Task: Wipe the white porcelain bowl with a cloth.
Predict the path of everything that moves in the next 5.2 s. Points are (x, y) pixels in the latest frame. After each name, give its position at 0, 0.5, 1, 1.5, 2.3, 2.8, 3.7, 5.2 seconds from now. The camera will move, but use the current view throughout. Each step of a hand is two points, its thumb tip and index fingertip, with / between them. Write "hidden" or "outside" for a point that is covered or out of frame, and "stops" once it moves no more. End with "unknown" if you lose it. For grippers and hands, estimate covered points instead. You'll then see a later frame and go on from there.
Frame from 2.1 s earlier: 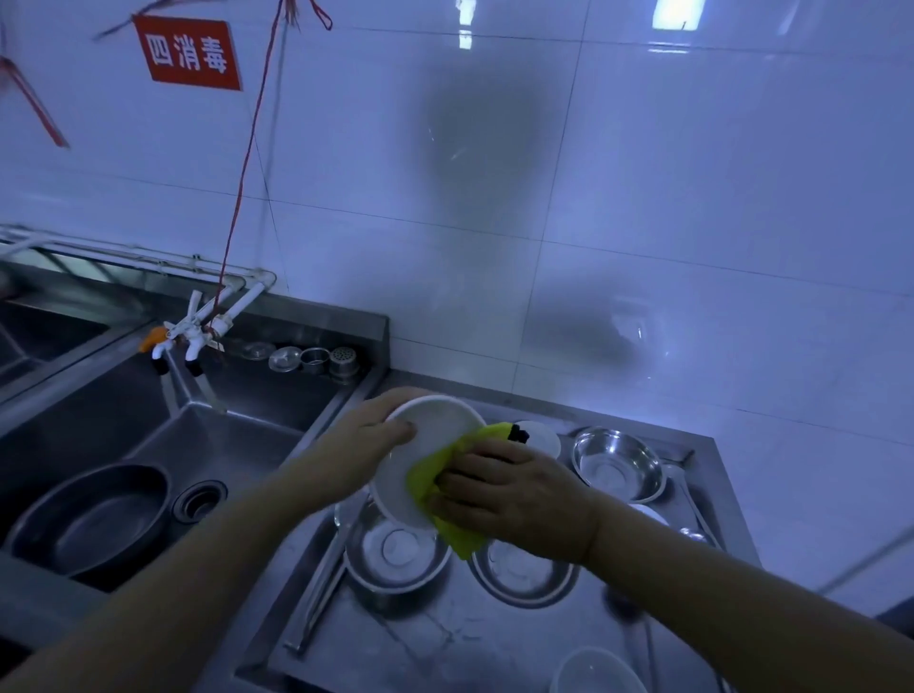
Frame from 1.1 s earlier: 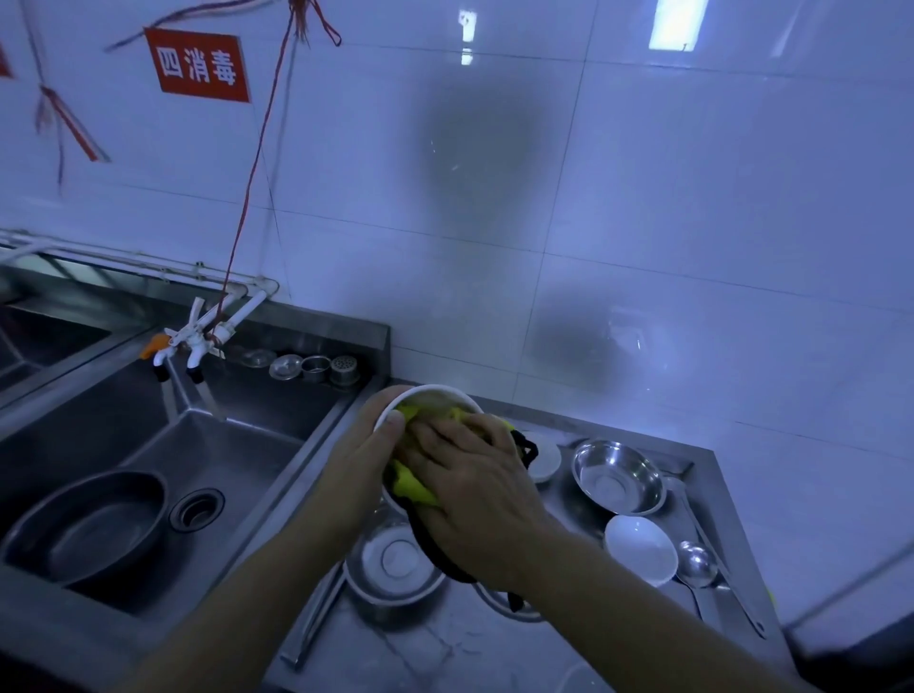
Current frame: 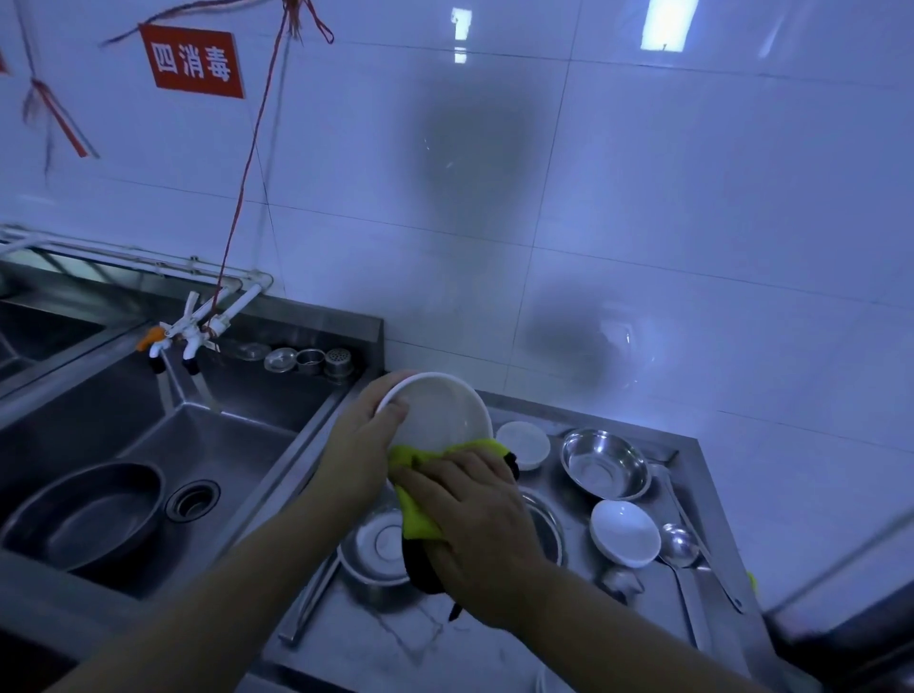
white porcelain bowl: (433, 429) (446, 446) (453, 464) (467, 452) (479, 420) (463, 395) (478, 418) (509, 465)
yellow-green and black cloth: (428, 500) (479, 486) (522, 470) (493, 414) (527, 469) (501, 424) (500, 386) (537, 420)
left hand: (402, 396)/(421, 377) (412, 440)/(417, 380) (423, 484)/(425, 487) (474, 443)/(492, 433) (444, 418)/(465, 405) (418, 396)/(441, 379) (473, 417)/(493, 404) (478, 447)/(500, 443)
right hand: (415, 517)/(396, 473) (468, 506)/(457, 489) (524, 434)/(515, 404) (485, 426)/(467, 407) (537, 389)/(521, 353) (506, 439)/(492, 409) (498, 403)/(492, 356) (546, 411)/(517, 380)

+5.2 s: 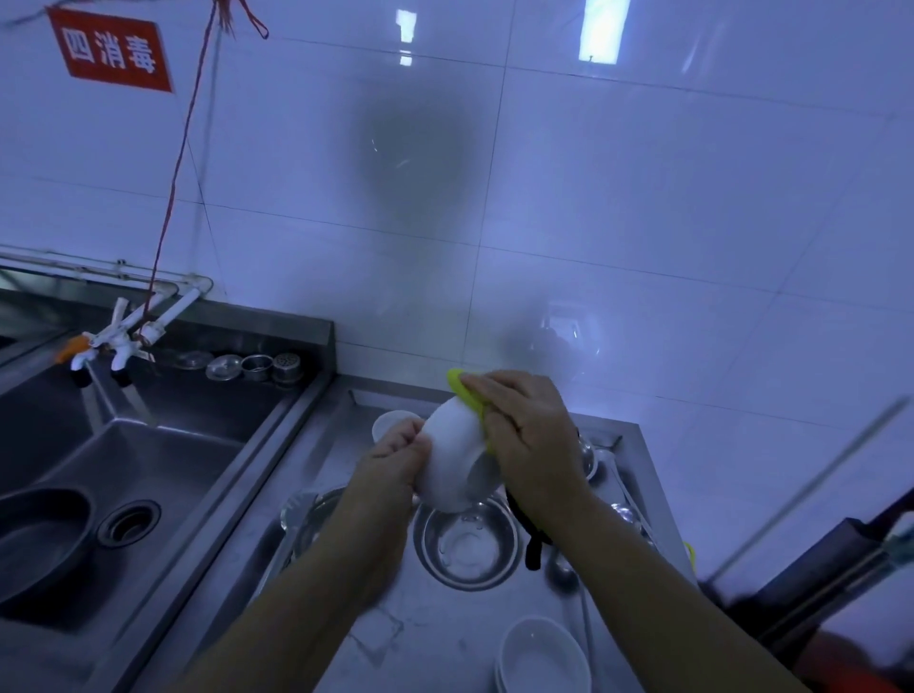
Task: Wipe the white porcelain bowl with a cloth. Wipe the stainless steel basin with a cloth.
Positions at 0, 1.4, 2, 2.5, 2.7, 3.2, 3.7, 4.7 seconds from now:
white porcelain bowl: (458, 456) (541, 645) (541, 674) (541, 674) (541, 674) (541, 674) (541, 674) hidden
yellow-green and black cloth: (478, 407) (707, 663) (651, 600) (523, 530) (471, 525) (431, 530) (415, 529) (319, 440)
stainless steel basin: (328, 526) (328, 526) (328, 526) (328, 526) (342, 529) (337, 539) (302, 485) (356, 377)
left hand: (424, 437)/(445, 433) outside (515, 657)/(513, 623) (342, 568)/(340, 568) (338, 570)/(335, 565) (294, 583)/(302, 569) (250, 509)/(267, 474) (292, 388)/(308, 390)
right hand: (486, 399)/(458, 371) (706, 588)/(690, 562) (641, 527)/(626, 506) (526, 469)/(515, 451) (479, 463)/(468, 449) (446, 470)/(437, 452) (439, 469)/(443, 471) (299, 475)/(299, 419)

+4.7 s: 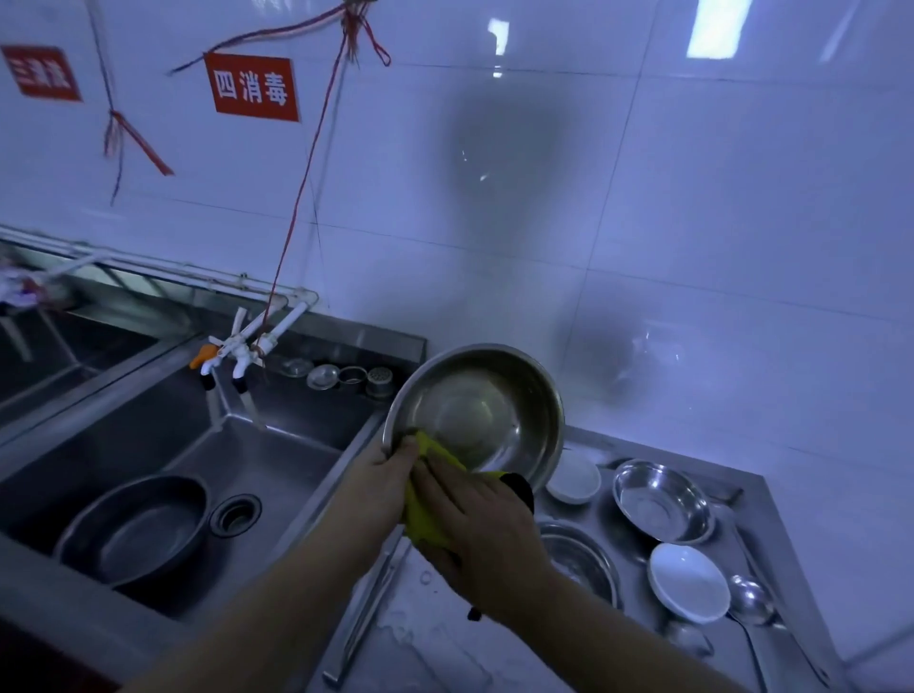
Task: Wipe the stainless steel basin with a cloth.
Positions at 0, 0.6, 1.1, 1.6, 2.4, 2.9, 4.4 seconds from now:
yellow-green and black cloth: (436, 493) (427, 441) (410, 408) (446, 384) (412, 392) (492, 343) (405, 408)
stainless steel basin: (474, 426) (461, 384) (456, 354) (469, 325) (456, 336) (453, 360) (454, 360)
left hand: (409, 433)/(426, 438) (401, 414)/(420, 397) (394, 382)/(404, 358) (412, 352)/(414, 329) (392, 349)/(405, 340) (390, 362)/(416, 346) (386, 355)/(408, 345)
right hand: (416, 531)/(415, 468) (424, 448)/(412, 425) (404, 410)/(398, 395) (431, 384)/(425, 374) (398, 397)/(401, 375) (475, 360)/(469, 344) (386, 422)/(383, 388)

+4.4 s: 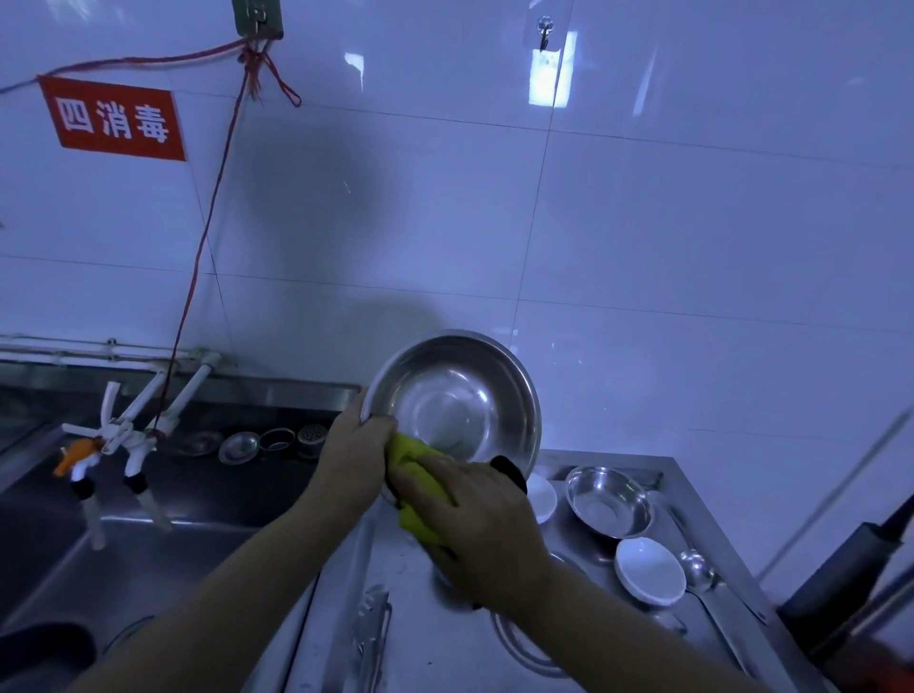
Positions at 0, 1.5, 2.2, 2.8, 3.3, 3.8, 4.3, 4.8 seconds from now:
yellow-green and black cloth: (424, 483) (474, 422) (522, 449) (463, 432) (452, 375) (487, 452) (449, 453) (480, 460)
stainless steel basin: (451, 417) (472, 439) (453, 409) (455, 412) (454, 433) (423, 407) (422, 407) (397, 431)
left hand: (390, 428)/(414, 413) (398, 393)/(464, 424) (376, 385)/(420, 384) (379, 387)/(429, 393) (401, 408)/(444, 407) (374, 408)/(402, 404) (362, 416)/(405, 409) (337, 423)/(361, 419)
right hand: (407, 504)/(394, 466) (427, 464)/(418, 448) (533, 439)/(537, 394) (467, 459)/(440, 441) (456, 395)/(436, 368) (484, 460)/(467, 443) (436, 467)/(411, 459) (492, 411)/(480, 384)

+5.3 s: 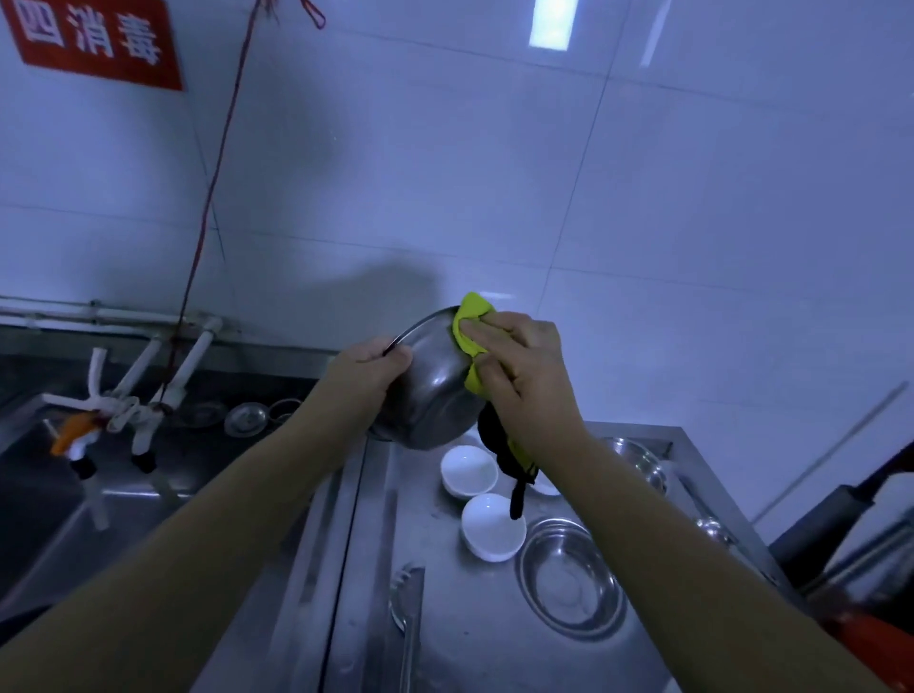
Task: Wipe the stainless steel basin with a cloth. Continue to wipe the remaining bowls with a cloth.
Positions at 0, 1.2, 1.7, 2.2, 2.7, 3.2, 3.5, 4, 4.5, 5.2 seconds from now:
yellow-green and black cloth: (486, 372) (552, 586) (537, 525) (541, 537) (565, 535) (575, 536) (542, 494) (525, 503) (526, 469) (541, 458)
stainless steel basin: (431, 379) (392, 459) (410, 444) (422, 453) (428, 463) stops
white porcelain bowl: (468, 472) (468, 472) (468, 472) (468, 472) (494, 473) (508, 466) (516, 497) (508, 475) (488, 457) (493, 447)
left hand: (413, 346)/(418, 367) (401, 477)/(413, 466) (415, 474)/(426, 469) (422, 482)/(429, 480) (466, 507)/(475, 499) (493, 492)/(500, 489) (495, 504)/(503, 519) (490, 501)/(480, 463) (490, 439)/(503, 399) (498, 409)/(516, 390)
right hand: (489, 356)/(462, 326) (542, 562)/(533, 525) (537, 529)/(532, 485) (537, 533)/(529, 496) (560, 527)/(553, 495) (568, 517)/(561, 486) (533, 533)/(529, 492) (511, 502)/(506, 518) (505, 490)/(486, 469) (535, 451)/(526, 433)

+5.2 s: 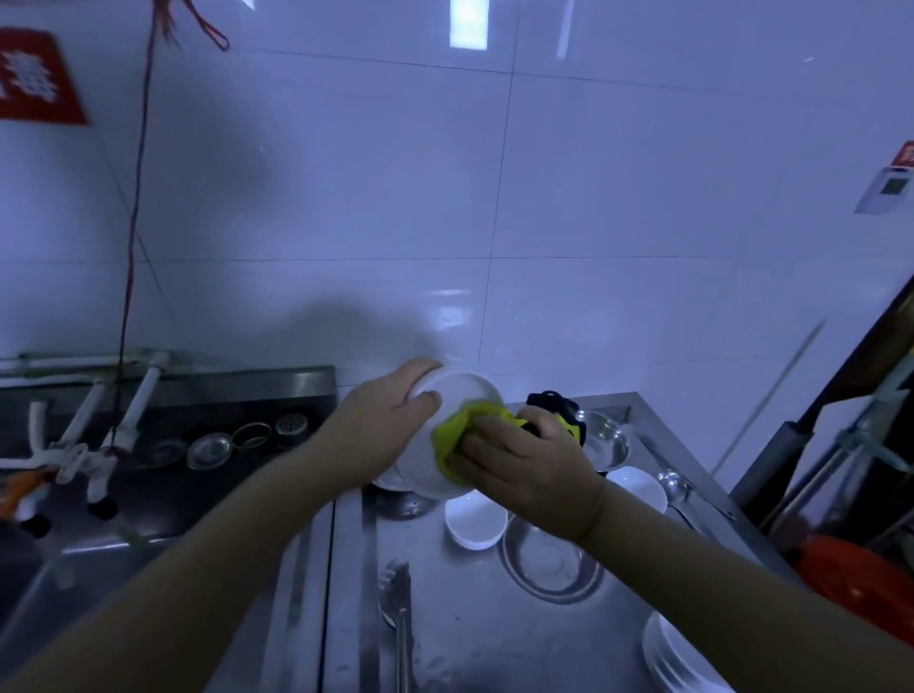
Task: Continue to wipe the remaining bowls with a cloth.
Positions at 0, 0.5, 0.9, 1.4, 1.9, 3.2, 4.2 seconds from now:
yellow-green and black cloth: (486, 432) (485, 408) (497, 392) (525, 367) (520, 372) (490, 414) (553, 443)
white porcelain bowl: (447, 432) (467, 383) (467, 359) (469, 376) (469, 398) (465, 394) (480, 399)
left hand: (437, 392)/(454, 373) (433, 374)/(453, 340) (452, 378)/(447, 332) (441, 348)/(457, 328) (442, 374)/(462, 341) (440, 371)/(460, 337) (471, 412)/(478, 415)
right hand: (480, 426)/(469, 411) (460, 418)/(448, 410) (468, 402)/(457, 396) (461, 398)/(448, 365) (500, 405)/(482, 395) (483, 416)/(476, 432) (560, 373)/(548, 358)

